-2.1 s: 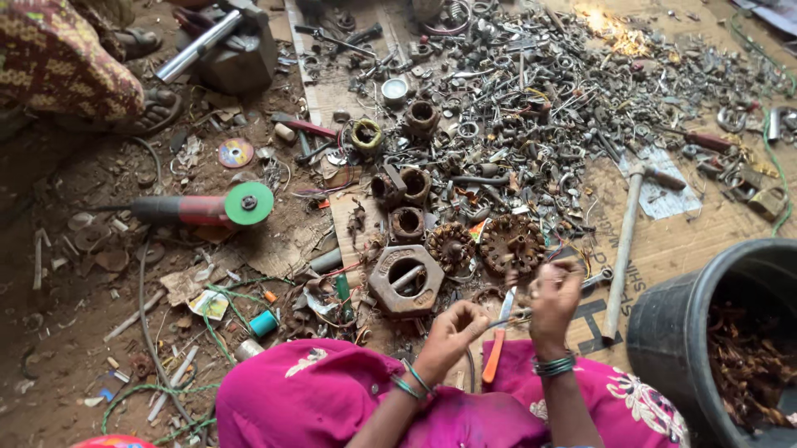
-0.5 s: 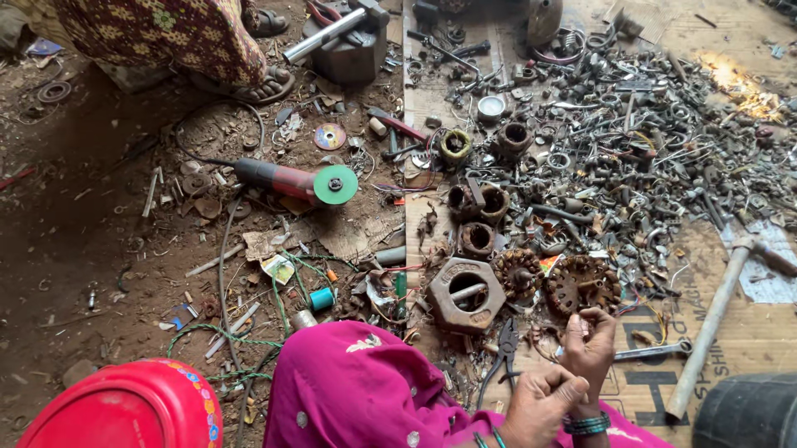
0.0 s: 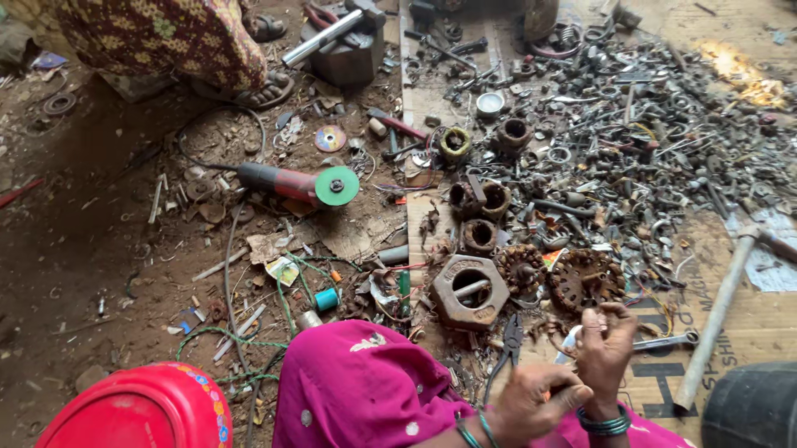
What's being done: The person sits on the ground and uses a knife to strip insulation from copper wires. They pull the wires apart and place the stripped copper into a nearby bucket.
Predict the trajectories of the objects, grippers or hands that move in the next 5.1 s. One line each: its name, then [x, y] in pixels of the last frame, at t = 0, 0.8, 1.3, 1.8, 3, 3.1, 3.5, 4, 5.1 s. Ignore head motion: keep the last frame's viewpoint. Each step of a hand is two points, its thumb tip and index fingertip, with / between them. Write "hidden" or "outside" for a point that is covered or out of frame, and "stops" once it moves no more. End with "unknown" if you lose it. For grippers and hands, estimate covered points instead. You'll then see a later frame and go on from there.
bright copper wire bundle: [603, 324] [528, 350] [528, 312] [520, 313] [536, 292] [543, 286] [538, 289] [509, 295] [505, 312]
left hand: [591, 396]/[583, 399] [524, 367]/[521, 355] [519, 328]/[519, 321] [511, 314]/[516, 294] [517, 302]/[520, 303] [518, 297]/[519, 299] [522, 308]/[519, 302] [499, 302]/[493, 299] [488, 307]/[489, 305]
right hand: [590, 314]/[604, 308] [532, 330]/[541, 316] [526, 324]/[528, 303] [518, 324]/[511, 311] [553, 315]/[549, 314] [560, 311]/[554, 309] [561, 316]/[570, 301] [543, 350]/[550, 352] [544, 285]/[560, 275]

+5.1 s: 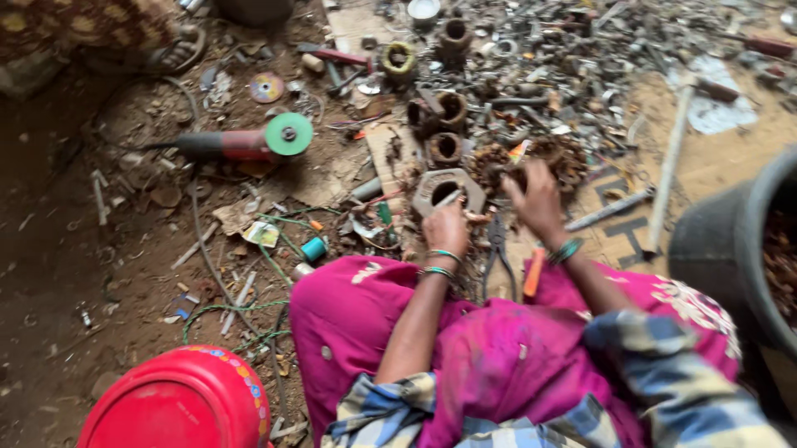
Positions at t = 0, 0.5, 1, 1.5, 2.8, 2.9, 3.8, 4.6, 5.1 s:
bright copper wire bundle: [473, 217] [474, 207] [475, 197] [486, 225] [494, 207] [494, 209] [473, 209] [479, 193] [503, 171]
black lead wire with white sleeves: hidden hidden hidden hidden [459, 203] [448, 201] [452, 195] [452, 163] [480, 155]
left hand: [458, 216]/[458, 215] [459, 217]/[461, 216] [475, 200]/[470, 199] [480, 207]/[484, 200] [475, 209]/[495, 204] [454, 199]/[488, 203] [463, 197]/[458, 212] [449, 167]/[460, 188] [495, 176]/[504, 178]
right hand: [502, 179]/[514, 165] [432, 85]/[431, 87] [482, 200]/[476, 190] [488, 231]/[486, 224] [516, 204]/[496, 201] [507, 209]/[491, 204] [498, 203]/[485, 207] [590, 197]/[609, 166] [592, 185]/[584, 177]

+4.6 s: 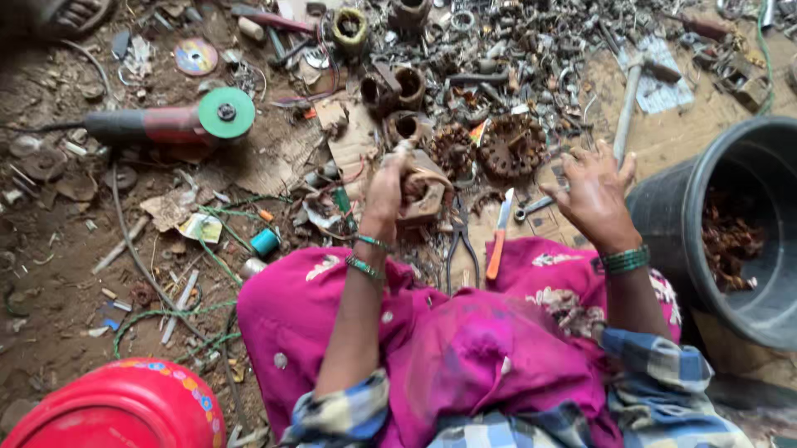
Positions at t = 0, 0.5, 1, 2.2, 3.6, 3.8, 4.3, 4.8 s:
bright copper wire bundle: [431, 182] [455, 156] [463, 163] [478, 162] [494, 191] [489, 180] [482, 164] [478, 163]
black lead wire with white sleeves: [401, 151] [430, 140] [436, 140] [485, 126] [507, 171] [506, 155] [509, 145] [530, 150]
left hand: [398, 155]/[411, 177] [446, 163]/[456, 164] [448, 162]/[458, 162] [465, 172]/[470, 170] [478, 183]/[484, 203] [476, 179]/[479, 197] [486, 170]/[473, 175] [454, 164]/[464, 181]
right hand: [540, 181]/[558, 150] [540, 167]/[532, 159] [493, 160]/[501, 140] [500, 155]/[483, 164] [524, 174]/[494, 184] [525, 166]/[492, 181] [499, 155]/[494, 149] [516, 149]/[511, 148]

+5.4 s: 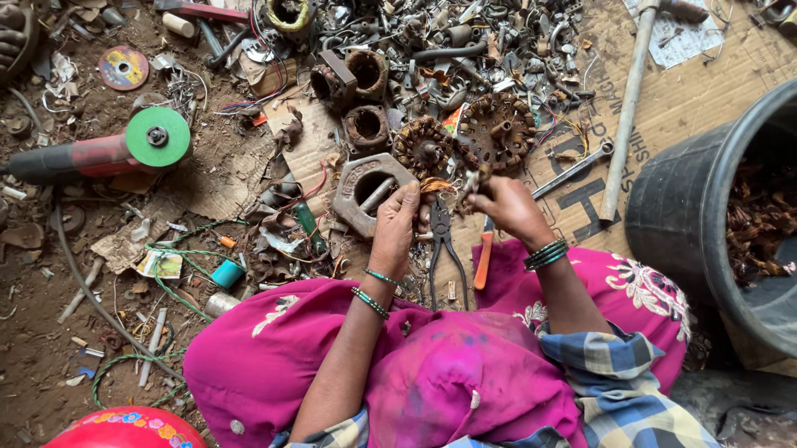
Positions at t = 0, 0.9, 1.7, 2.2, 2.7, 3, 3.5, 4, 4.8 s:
bright copper wire bundle: [436, 185] [419, 180] [448, 196] [445, 199] [730, 112] hidden hidden hidden hidden
left hand: [413, 184]/[432, 199] [398, 180]/[415, 198] [431, 194]/[442, 196] [426, 191]/[444, 202] [432, 191]/[441, 190] [428, 192]/[436, 190] [423, 188]/[431, 185] [460, 215]/[449, 202] [441, 224]/[433, 221]
right hand: [468, 195]/[474, 194] [520, 148]/[513, 142] [464, 195]/[454, 181] [466, 199]/[451, 187] [757, 138]/[778, 118] outside [478, 205]/[473, 193] [472, 218]/[474, 209] [483, 190]/[478, 184]

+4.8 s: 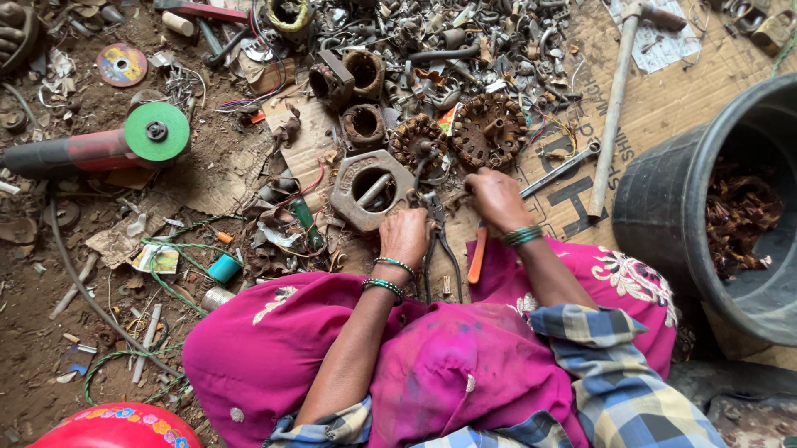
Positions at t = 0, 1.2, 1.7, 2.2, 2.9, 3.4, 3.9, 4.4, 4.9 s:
dark copper wire loop: [453, 199] [454, 186] [447, 196] [450, 188] [450, 177] [451, 181] [462, 174] [456, 174] [454, 183]
left hand: [434, 222]/[426, 219] [432, 191]/[436, 178] [428, 197]/[422, 197] [443, 197]/[444, 181] [441, 200]/[441, 178] [449, 205]/[445, 185] [437, 206]/[447, 182] [446, 192]/[431, 157] [443, 193]/[452, 183]
right hand: [474, 189]/[470, 183] [479, 171]/[459, 187] [467, 175]/[451, 196] [463, 192]/[449, 187] [457, 179]/[456, 163] [459, 181]/[454, 169] [485, 160]/[460, 183] [466, 177]/[454, 173] [462, 194]/[457, 193]

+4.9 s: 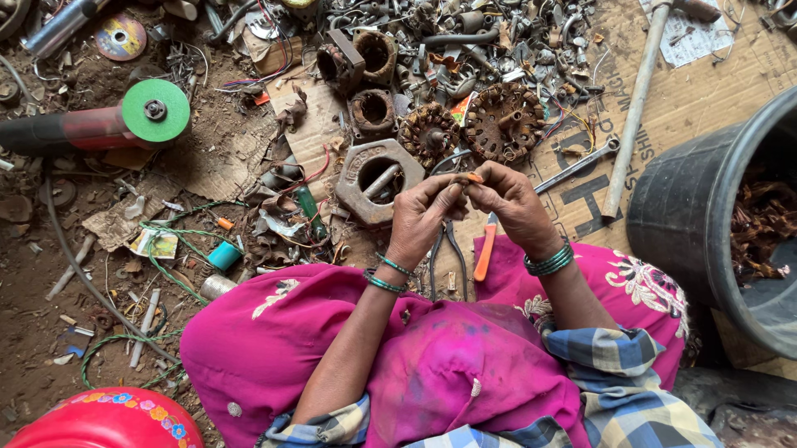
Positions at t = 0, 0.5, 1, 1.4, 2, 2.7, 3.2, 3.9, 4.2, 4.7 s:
dark copper wire loop: [467, 179] [472, 180] [482, 190] [444, 201] [443, 201] [461, 192] [472, 199] [473, 201] [463, 188] [521, 161]
left hand: [455, 188]/[465, 179] [459, 190]/[456, 172] [425, 172]/[420, 154] [413, 169]/[409, 155] [436, 196]/[438, 189] [458, 199]/[447, 192] [453, 191]/[462, 194] [460, 201]/[460, 192] [453, 200]/[445, 197] [487, 228]/[479, 229]
right hand: [475, 190]/[470, 189] [479, 187]/[468, 166] [487, 174]/[483, 169] [444, 220]/[451, 201] [440, 222]/[439, 200] [463, 205]/[458, 187] [482, 182]/[460, 187] [474, 199]/[456, 192] [465, 191]/[451, 194] [537, 138]/[528, 138]

